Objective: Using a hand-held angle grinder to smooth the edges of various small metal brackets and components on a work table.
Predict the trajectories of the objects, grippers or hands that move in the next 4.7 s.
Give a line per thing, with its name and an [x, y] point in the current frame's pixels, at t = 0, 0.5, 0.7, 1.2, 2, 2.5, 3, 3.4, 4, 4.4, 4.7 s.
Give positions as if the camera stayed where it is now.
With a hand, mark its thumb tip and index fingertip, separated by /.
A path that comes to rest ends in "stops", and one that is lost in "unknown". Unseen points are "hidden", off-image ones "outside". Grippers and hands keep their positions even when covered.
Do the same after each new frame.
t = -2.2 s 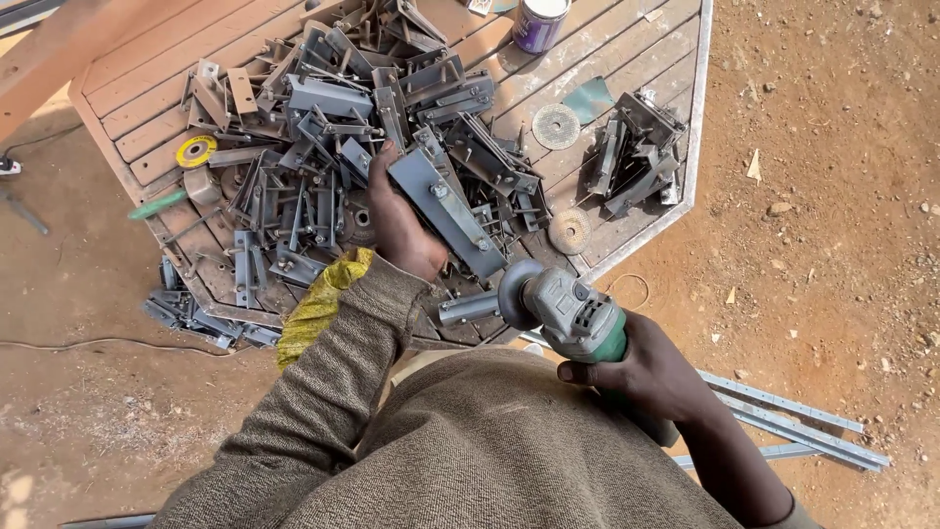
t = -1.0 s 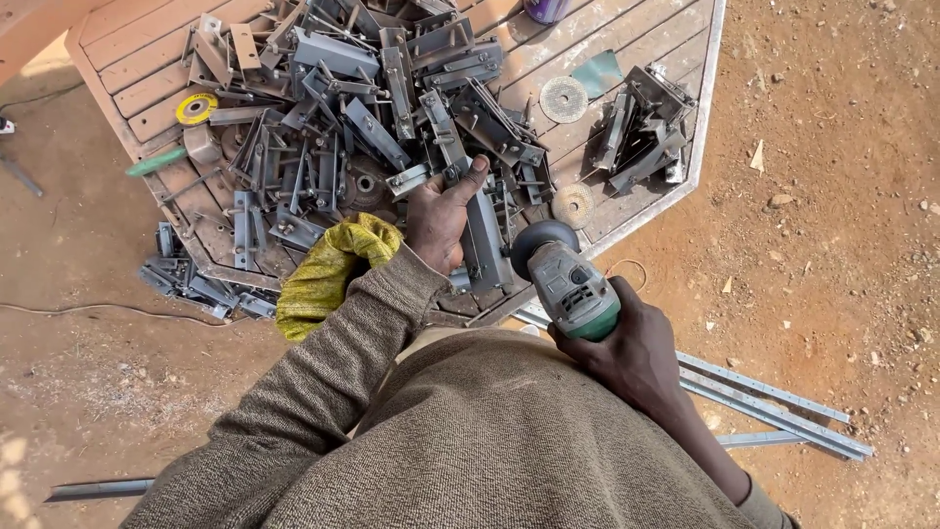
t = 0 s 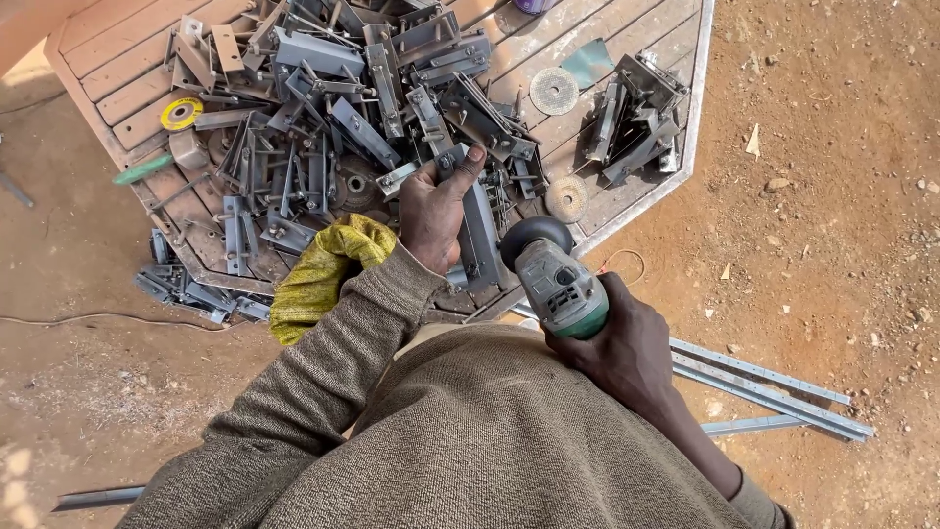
green and grey angle grinder: [571, 301] [589, 293] [595, 288] [587, 289] [574, 290] [576, 284] [597, 281] stops
grey steel angle bracket with two bolts: [472, 223] [470, 218] [471, 235] [487, 246] [487, 255] [485, 249] [476, 208] [463, 176] [458, 174] [464, 170] [467, 167]
left hand: [481, 137]/[466, 167] [436, 159]/[423, 200] [411, 206]/[427, 222] [502, 219]/[503, 234] [512, 223]/[517, 240] [513, 213]/[515, 229] [465, 180]/[467, 186] [444, 152]/[436, 155] [460, 192]/[452, 180] [475, 191]/[469, 169] [477, 190]/[474, 171]
right hand: [544, 333]/[591, 295] [555, 321]/[603, 297] [560, 314]/[603, 295] [556, 321]/[596, 295] [548, 322]/[586, 288] [549, 315]/[587, 284] [558, 306]/[595, 286] [557, 324]/[593, 296] [543, 325]/[566, 289] stops

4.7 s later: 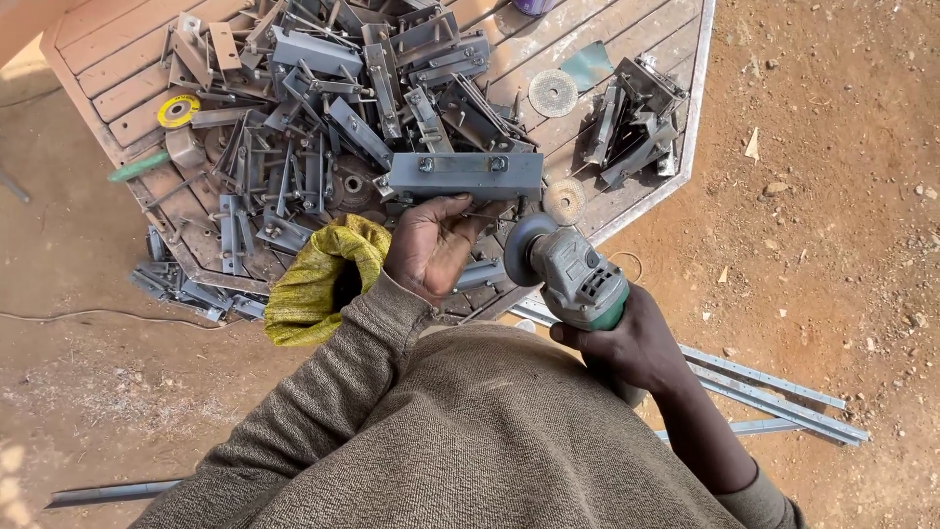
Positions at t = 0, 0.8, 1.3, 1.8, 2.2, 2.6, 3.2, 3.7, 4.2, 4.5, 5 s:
green and grey angle grinder: [589, 295] [580, 304] [595, 305] [603, 307] [586, 301] [584, 300] [618, 285] [592, 297] [601, 289] stops
grey steel angle bracket with two bolts: [464, 173] [460, 174] [444, 188] [460, 201] [455, 218] [462, 219] [465, 196] [457, 215] [462, 210] [441, 220] [454, 261]
left hand: [474, 196]/[471, 176] [449, 193]/[449, 186] [425, 172]/[427, 182] [477, 213]/[468, 216] [478, 232]/[472, 219] [480, 238]/[480, 224] [474, 201]/[470, 199] [449, 188]/[428, 206] [453, 221]/[446, 210] [439, 223]/[423, 217] [444, 250]/[422, 200]
right hand: [544, 335]/[563, 296] [535, 341]/[562, 306] [549, 335]/[585, 309] [557, 342]/[582, 312] [546, 341]/[580, 308] [544, 337]/[578, 306] [580, 316]/[595, 304] [549, 328]/[587, 300] [561, 324]/[598, 298] stops

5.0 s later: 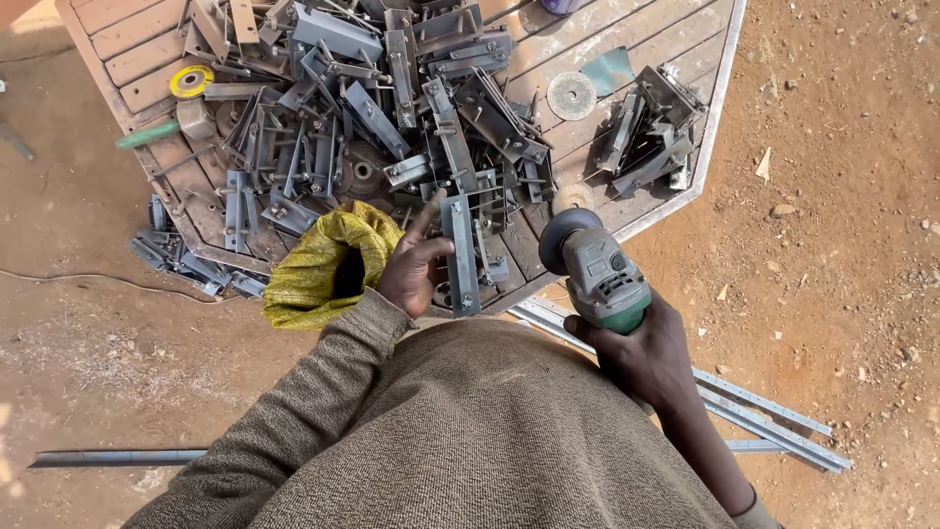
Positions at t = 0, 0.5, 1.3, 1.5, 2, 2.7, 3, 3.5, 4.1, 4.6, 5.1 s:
green and grey angle grinder: [611, 297] [580, 308] [571, 303] [567, 301] [570, 295] [633, 271] [681, 284] [668, 331] [658, 323] [605, 313] [610, 319]
grey steel angle bracket with two bolts: [461, 256] [459, 234] [477, 221] [476, 222] [478, 213] [514, 228] [526, 232] [524, 233] [513, 213] [500, 215] [499, 215]
left hand: [453, 245]/[434, 192] [454, 227]/[424, 187] [471, 204]/[444, 171] [474, 204]/[445, 175] [475, 196]/[443, 172] [421, 160]/[415, 138] [467, 215]/[478, 201] [515, 237]/[509, 247] [505, 220]/[515, 219] [494, 219]/[501, 222] [485, 218]/[483, 224]
right hand: [568, 323]/[602, 301] [548, 339]/[587, 313] [545, 333]/[582, 307] [545, 332]/[584, 302] [544, 325]/[588, 295] [584, 287]/[618, 285] [630, 292]/[659, 293] [625, 343]/[656, 338] [620, 349]/[647, 335] [579, 350]/[605, 323] [573, 358]/[603, 330]

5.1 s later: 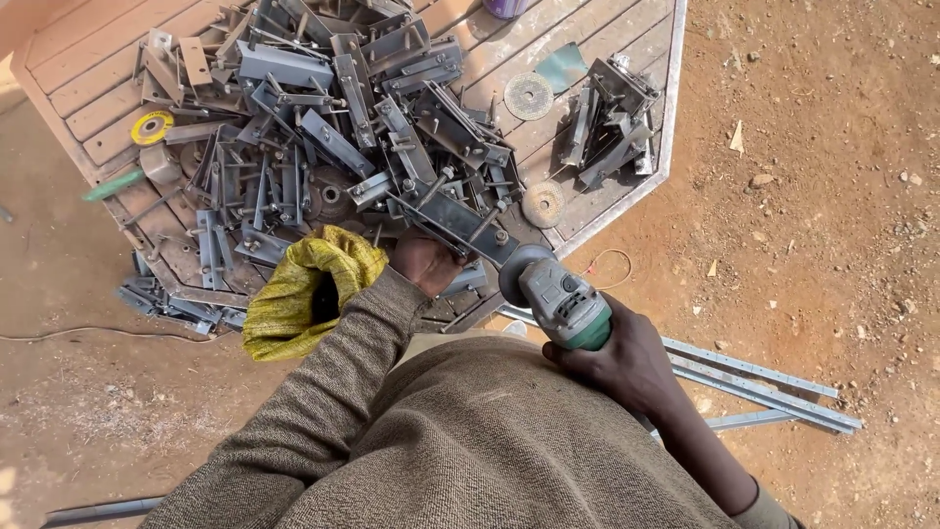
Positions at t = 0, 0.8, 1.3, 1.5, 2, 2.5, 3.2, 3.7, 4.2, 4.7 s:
green and grey angle grinder: [573, 314] [582, 314] [598, 304] [604, 302] [612, 294] [590, 298] [609, 297] [609, 296] [587, 297] [584, 299]
grey steel angle bracket with two bolts: [460, 223] [456, 226] [453, 245] [450, 261] [458, 266] [477, 281] [461, 310] [470, 287] [426, 281] [432, 279]
left hand: [450, 227]/[448, 235] [455, 221]/[473, 222] [433, 209]/[471, 213] [419, 214]/[467, 231] [456, 242]/[444, 230] [494, 280]/[474, 268] [452, 246]/[471, 262] [503, 306]/[475, 276] [487, 308]/[472, 276] [486, 300]/[475, 280]
right hand: [540, 358]/[569, 326] [539, 356]/[568, 328] [562, 338]/[586, 325] [568, 335]/[591, 325] [581, 326]/[604, 311] [556, 337]/[584, 309] [574, 326]/[592, 316] [574, 331]/[587, 317] [556, 336]/[568, 316] [554, 347]/[569, 328]

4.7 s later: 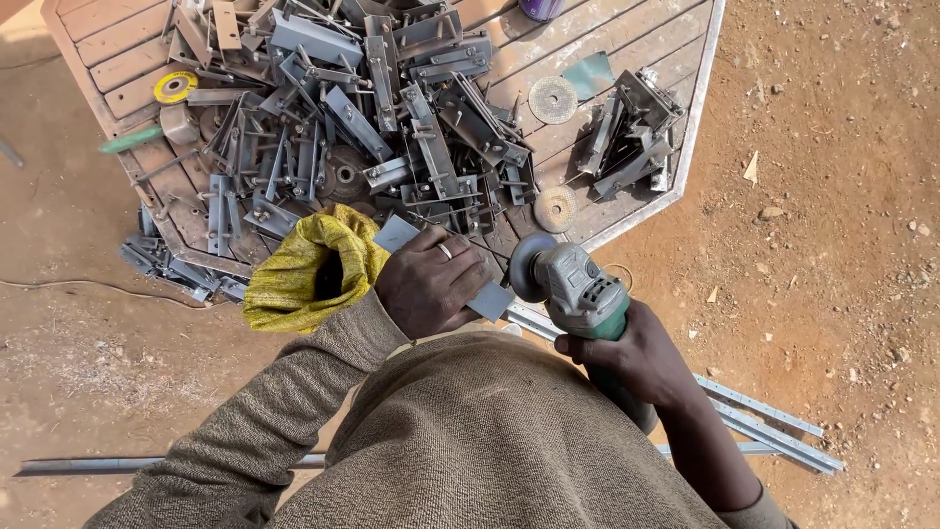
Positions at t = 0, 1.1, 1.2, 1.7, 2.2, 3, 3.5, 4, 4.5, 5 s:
green and grey angle grinder: [590, 306] [602, 312] [602, 312] [603, 305] [603, 303] [579, 298] [559, 284] [543, 287] [532, 304] [544, 310]
grey steel angle bracket with two bolts: [444, 267] [446, 275] [442, 274] [439, 270] [437, 267] [440, 254] [435, 245] [403, 231] [411, 218] [427, 218]
left hand: [494, 295]/[486, 274] [488, 289]/[486, 281] [488, 290]/[483, 283] [486, 286]/[475, 277] [488, 279]/[475, 272] [462, 255]/[443, 237] [448, 230]/[440, 240] [370, 156]/[413, 198] [357, 144]/[407, 181] [386, 150]/[430, 184]
right hand: [555, 350]/[572, 333] [567, 346]/[579, 329] [569, 344]/[580, 329] [572, 338]/[582, 326] [575, 340]/[581, 327] [548, 335]/[560, 321] [515, 316]/[544, 290] [503, 321]/[534, 299] [488, 345]/[519, 310] [500, 350]/[531, 314]

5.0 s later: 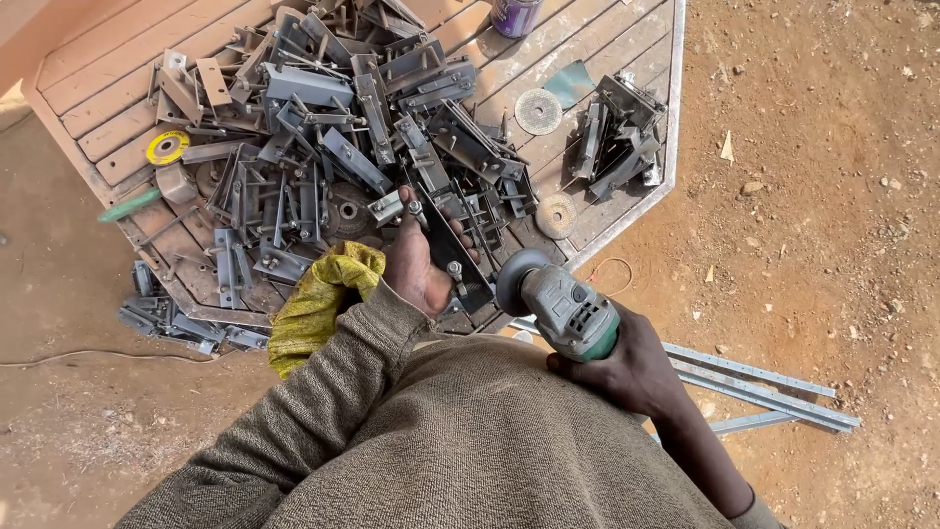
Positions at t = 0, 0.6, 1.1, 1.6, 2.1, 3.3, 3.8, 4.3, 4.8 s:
green and grey angle grinder: [579, 322] [597, 303] [605, 293] [602, 297] [517, 337] [32, 320] [64, 296] [60, 308] [136, 344]
grey steel angle bracket with two bolts: [448, 247] [452, 257] [452, 273] [433, 296] [392, 370] [190, 336] [170, 282] stops
left hand: [401, 187]/[447, 214] [416, 185]/[455, 220] [429, 228]/[413, 239] [433, 271]/[452, 273] [362, 370]/[366, 368] [128, 337]/[126, 339] [142, 294]/[131, 290] [132, 308]/[123, 309] [151, 341]/[145, 338]
right hand: [543, 367]/[566, 327] [555, 343]/[581, 315] [571, 330]/[592, 310] [577, 340]/[589, 323] [510, 382]/[519, 367] [15, 344]/[45, 332] [51, 317]/[75, 303] [46, 330]/[70, 315] [117, 380]/[140, 364]

